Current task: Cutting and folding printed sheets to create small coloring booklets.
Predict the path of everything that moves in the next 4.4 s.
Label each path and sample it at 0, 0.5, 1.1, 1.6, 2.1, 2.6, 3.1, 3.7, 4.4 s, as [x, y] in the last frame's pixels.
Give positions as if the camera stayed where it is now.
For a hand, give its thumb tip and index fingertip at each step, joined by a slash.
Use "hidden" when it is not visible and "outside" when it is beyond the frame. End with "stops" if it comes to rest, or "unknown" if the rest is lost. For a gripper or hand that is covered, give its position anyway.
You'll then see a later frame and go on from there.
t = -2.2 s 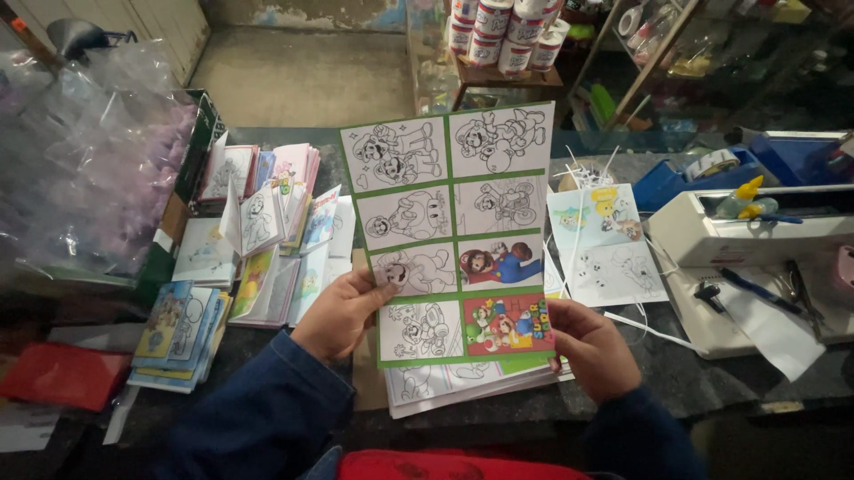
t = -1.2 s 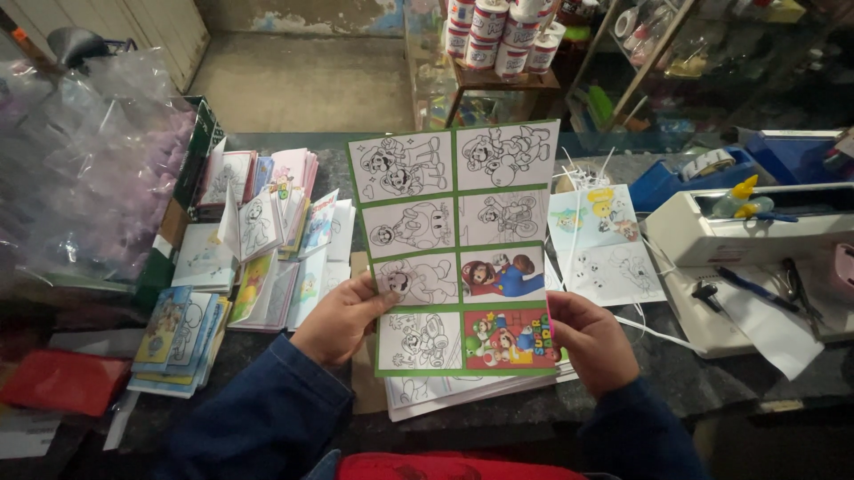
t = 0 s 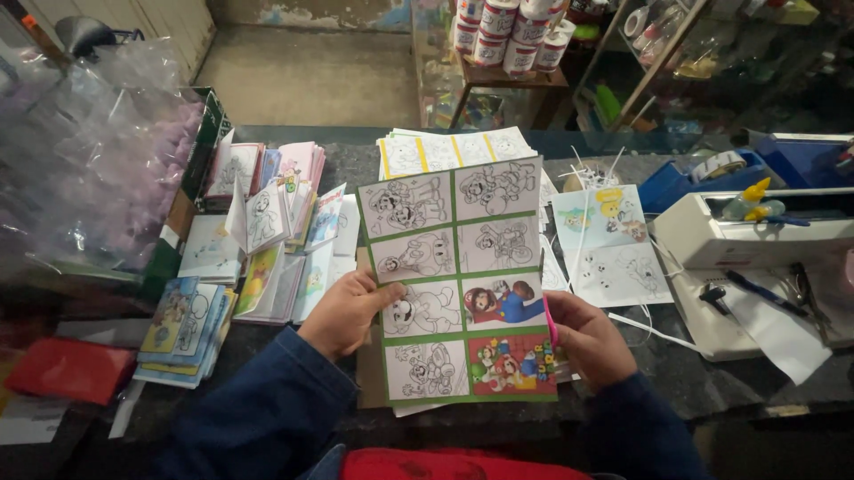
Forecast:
green-bordered Mario coloring sheet: [459, 276] [457, 275] [462, 286] [464, 290] [463, 292] [465, 298] [464, 298] [466, 306] [465, 311]
pink-handled scissors: [550, 320] [548, 325] [551, 321] [552, 320] [553, 319] [552, 302] [553, 295] [553, 286] [553, 278]
left hand: [402, 291]/[413, 288] [400, 287]/[411, 281] [404, 296]/[416, 288] [406, 300]/[420, 290] [406, 299]/[420, 293] [407, 303]/[420, 295] [407, 301]/[420, 292] [409, 306]/[423, 296] [410, 309]/[424, 300]
right hand: [543, 325]/[531, 300] [540, 320]/[530, 302] [542, 316]/[533, 292] [540, 308]/[533, 286] [542, 305]/[534, 284] [544, 294]/[535, 270] [541, 289]/[535, 271] [548, 279]/[539, 260] [548, 274]/[542, 256]

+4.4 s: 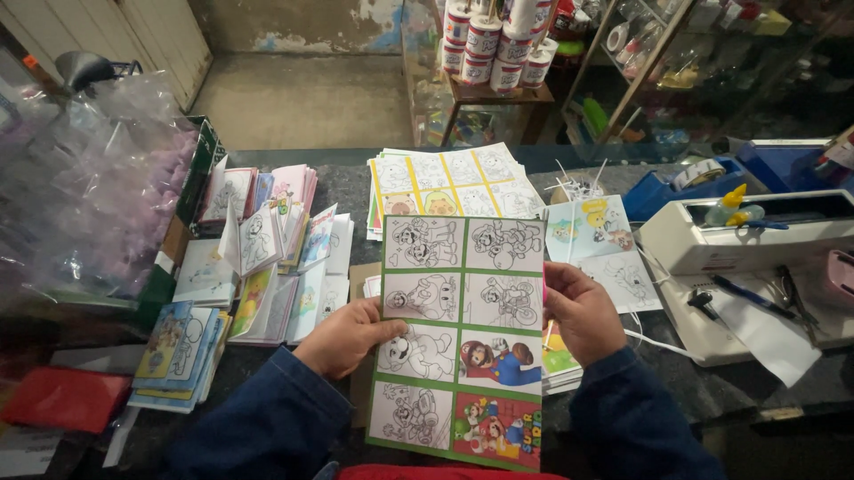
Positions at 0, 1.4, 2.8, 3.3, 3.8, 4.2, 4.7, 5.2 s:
green-bordered Mario coloring sheet: [460, 328] [457, 305] [466, 336] [484, 314] [467, 319] [467, 319] [454, 307] [448, 313]
pink-handled scissors: [544, 293] hidden [570, 308] stops
left hand: [405, 328]/[419, 319] [399, 313]/[411, 305] [449, 342]/[462, 312] [437, 304]/[445, 284] [421, 296]/[437, 280] [420, 299]/[436, 286] [404, 281]/[420, 264] [402, 279]/[419, 268]
right hand: [541, 288]/[534, 271] [527, 305]/[526, 282] [459, 352]/[467, 268] [498, 311]/[505, 267] [488, 316]/[480, 289] [485, 316]/[477, 297] [490, 312]/[492, 296] [485, 331]/[487, 311]

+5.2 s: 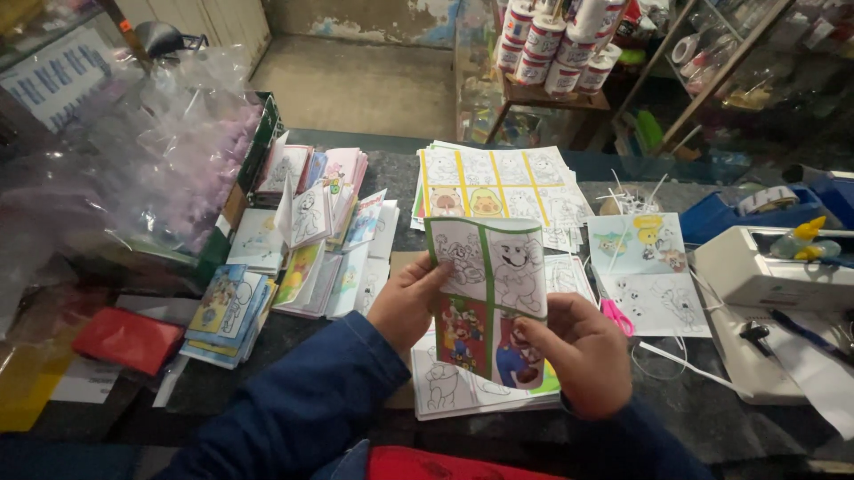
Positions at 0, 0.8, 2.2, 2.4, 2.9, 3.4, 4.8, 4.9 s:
green-bordered Mario coloring sheet: [490, 304] [492, 299] [504, 309] [505, 314] [506, 315] [509, 317] [520, 333] [516, 335]
left hand: [448, 265]/[465, 257] [448, 266]/[467, 257] [461, 283]/[476, 271] [465, 286]/[480, 271] [464, 287]/[479, 270] [467, 291]/[481, 275] [483, 272]/[489, 261] [476, 272]/[482, 263]
right hand: [527, 326]/[530, 307] [538, 323]/[533, 318] [558, 300]/[550, 306] [561, 286]/[556, 288] [578, 266]/[572, 267] [588, 264]/[581, 261] [578, 262]/[572, 261] [571, 265]/[567, 262]

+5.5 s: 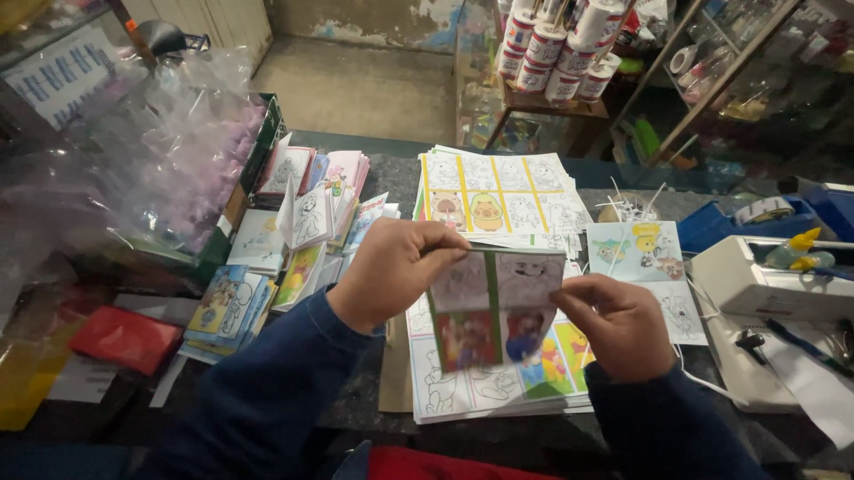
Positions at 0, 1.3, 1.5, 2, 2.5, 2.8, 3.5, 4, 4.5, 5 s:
green-bordered Mario coloring sheet: [495, 308] [481, 321] [480, 323] [478, 322] [523, 305] [543, 282] [548, 272] [524, 325] [508, 267] [493, 260]
left hand: [461, 253]/[464, 245] [445, 399]/[450, 381] [444, 400]/[449, 382] [443, 400]/[448, 383] [477, 302]/[489, 293] [473, 231]/[481, 219] [485, 303]/[494, 296] [468, 276]/[476, 252] [489, 303]/[504, 299] [470, 283]/[481, 278]
right hand: [559, 301]/[558, 296] [526, 313]/[518, 289] [526, 303]/[518, 282] [533, 417]/[518, 384] [592, 361]/[613, 280] [602, 321]/[590, 305] [562, 335]/[556, 318] [591, 333]/[578, 318] [529, 331]/[524, 335] [614, 325]/[622, 322]

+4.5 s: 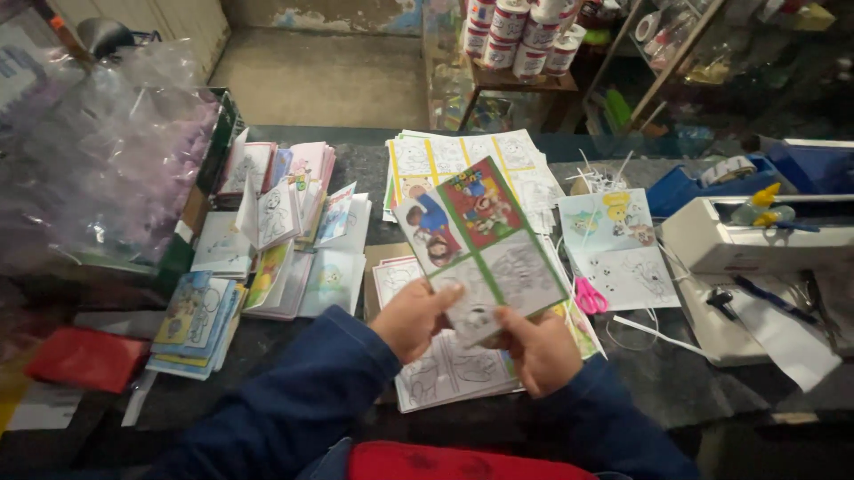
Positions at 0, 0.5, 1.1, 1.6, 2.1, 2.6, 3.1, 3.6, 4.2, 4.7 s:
green-bordered Mario coloring sheet: [478, 251] [462, 245] [454, 239] [452, 235] [453, 236] [449, 229] [482, 308] [488, 289] [463, 249] [457, 241]
pink-handled scissors: [587, 293] [584, 288] [616, 270] [540, 343] [543, 338] [547, 329] [579, 291] [563, 277] [570, 315] [548, 349]
left hand: [460, 289]/[476, 284] [440, 271]/[452, 264] [430, 264]/[442, 263] [430, 261]/[442, 258] [430, 261]/[440, 257] [426, 257]/[438, 253] [457, 307]/[472, 291] [415, 261]/[454, 264] [435, 269]/[447, 260] [428, 262]/[441, 253]
right hand: [504, 313]/[500, 317] [588, 298]/[595, 295] [616, 294]/[611, 280] [552, 374]/[523, 340] [552, 364]/[531, 333] [555, 354]/[536, 327] [599, 310]/[551, 294] [547, 303]/[565, 265] [577, 337]/[568, 310] [561, 379]/[533, 343]

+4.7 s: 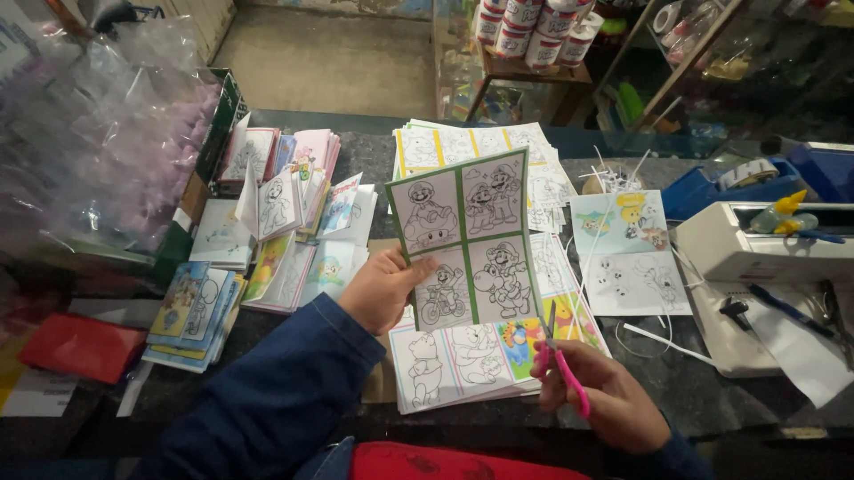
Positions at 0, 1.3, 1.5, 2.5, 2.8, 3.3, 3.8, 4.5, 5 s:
green-bordered Mario coloring sheet: [464, 241] [464, 240] [462, 240] [467, 246] [466, 245] [474, 254] [474, 255] [481, 264] [485, 274]
left hand: [434, 263]/[447, 253] [433, 262]/[447, 251] [433, 262]/[445, 251] [436, 269]/[453, 260] [436, 269]/[452, 262] [443, 277]/[457, 266] [443, 277]/[457, 270] [450, 286]/[464, 280] [451, 292]/[465, 288]
right hand: [568, 391]/[540, 350] [561, 375]/[544, 350] [558, 372]/[545, 350] [551, 355]/[538, 330] [545, 352]/[538, 331] [544, 343]/[536, 317] [546, 339]/[539, 316] [546, 327]/[538, 306] [545, 317]/[539, 293]

